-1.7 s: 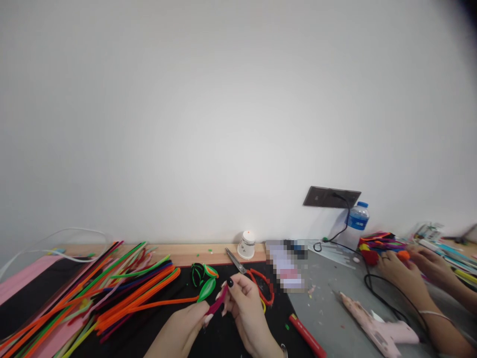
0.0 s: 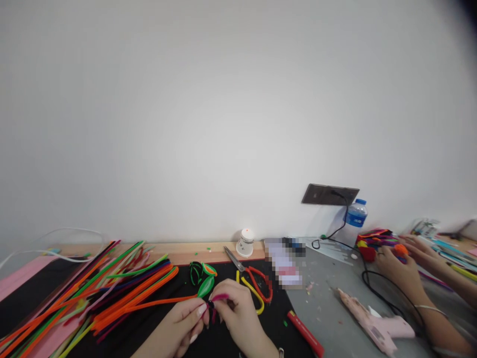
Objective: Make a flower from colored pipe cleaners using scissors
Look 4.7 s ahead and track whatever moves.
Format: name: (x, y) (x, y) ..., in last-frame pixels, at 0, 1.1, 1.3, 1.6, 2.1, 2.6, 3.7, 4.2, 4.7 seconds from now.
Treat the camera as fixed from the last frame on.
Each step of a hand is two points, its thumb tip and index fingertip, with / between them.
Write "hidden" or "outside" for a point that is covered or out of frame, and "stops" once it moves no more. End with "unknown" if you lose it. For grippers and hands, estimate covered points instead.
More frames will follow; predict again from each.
magenta pipe cleaner bundle: (214, 302) (209, 307) (207, 305) (210, 300) (214, 297) (215, 310) (216, 303) (208, 297) (203, 296)
left hand: (207, 302)/(205, 323) (208, 310)/(206, 331) (209, 310)/(206, 331) (212, 309)/(208, 330) (212, 305)/(208, 327) (205, 312)/(210, 327) (212, 312)/(210, 335) (207, 301)/(216, 302) (205, 298)/(210, 290)
right hand: (217, 301)/(210, 307) (210, 312)/(210, 310) (214, 313)/(211, 316) (217, 310)/(216, 318) (216, 303)/(214, 317) (215, 303)/(217, 321) (217, 313)/(219, 321) (225, 281)/(223, 288) (213, 310)/(211, 305)

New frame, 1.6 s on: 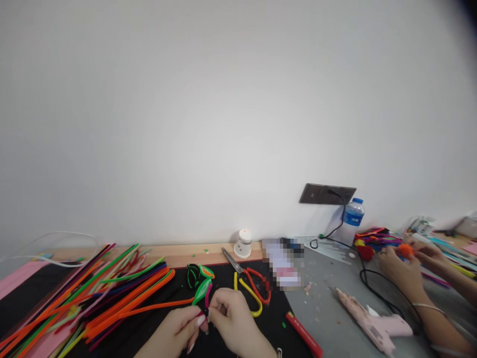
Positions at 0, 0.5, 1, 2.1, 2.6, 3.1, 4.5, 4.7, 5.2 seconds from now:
magenta pipe cleaner bundle: (207, 303) (211, 300) (213, 313) (214, 306) (205, 300) (200, 299) (201, 304) (200, 314) (209, 331)
left hand: (209, 312)/(205, 335) (209, 308)/(205, 331) (202, 316)/(207, 331) (209, 315)/(207, 340) (204, 304)/(214, 305) (202, 301)/(207, 293) (198, 304)/(207, 291) (198, 298)/(208, 300) (212, 324)/(206, 336)
right hand: (215, 313)/(213, 322) (213, 306)/(211, 321) (212, 307)/(214, 325) (214, 316)/(216, 324) (222, 284)/(221, 290) (210, 313)/(208, 309) (210, 300)/(210, 308) (209, 303)/(211, 311) (212, 297)/(218, 298)

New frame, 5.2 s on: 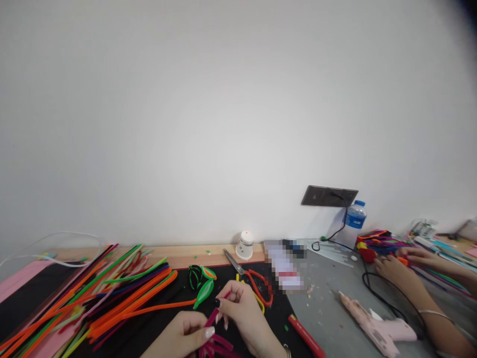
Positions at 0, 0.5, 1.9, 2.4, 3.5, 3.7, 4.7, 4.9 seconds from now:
magenta pipe cleaner bundle: (212, 333) (202, 318) (202, 307) (198, 293) (211, 307) (209, 304) (214, 315) (213, 314)
left hand: (214, 326)/(208, 338) (205, 301)/(191, 323) (202, 297)/(193, 316) (198, 292)/(192, 297) (209, 305)/(198, 329) (206, 301)/(195, 324) (209, 309)/(198, 331) (209, 310)/(198, 331)
right hand: (215, 299)/(220, 300) (214, 303)/(220, 304) (230, 280)/(229, 292) (212, 315)/(207, 314) (228, 290)/(232, 302) (226, 290)/(232, 301) (224, 289)/(228, 300) (224, 289)/(227, 300)

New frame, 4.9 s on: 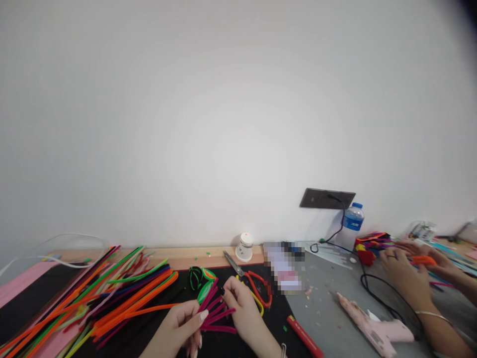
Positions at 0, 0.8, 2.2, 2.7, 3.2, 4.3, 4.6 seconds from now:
magenta pipe cleaner bundle: (213, 313) (213, 302) (211, 323) (209, 329) (208, 339) (207, 322) (207, 319)
left hand: (209, 309)/(198, 330) (212, 309)/(212, 320) unknown
right hand: (224, 290)/(227, 300) (213, 294)/(215, 306) (208, 325)/(211, 319) (209, 321)/(213, 317) (213, 315)/(213, 329) (215, 301)/(220, 313) (212, 304)/(217, 310)

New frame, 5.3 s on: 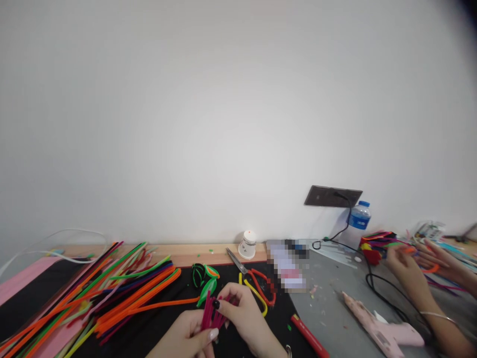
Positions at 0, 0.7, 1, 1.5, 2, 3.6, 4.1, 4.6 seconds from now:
magenta pipe cleaner bundle: (212, 316) (212, 319) (214, 318) (213, 315) (211, 310) (214, 346) (211, 342) (211, 321)
left hand: (221, 328)/(215, 337) (222, 333)/(217, 337) (223, 331)/(218, 337) (222, 331)/(216, 339) (219, 317)/(215, 331) unknown
right hand: (215, 304)/(219, 305) (218, 308)/(221, 309) (217, 299)/(222, 306) (219, 296)/(224, 301) (217, 300)/(217, 308) (213, 330)/(215, 330) (213, 324)/(216, 320) (214, 305)/(217, 328)

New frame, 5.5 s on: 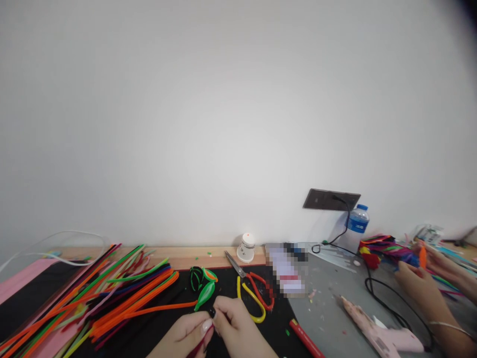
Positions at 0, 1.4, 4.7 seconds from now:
magenta pipe cleaner bundle: (199, 345) (197, 343) (211, 329)
right hand: (215, 313)/(222, 329) (212, 310)/(215, 325) (218, 323)/(214, 324)

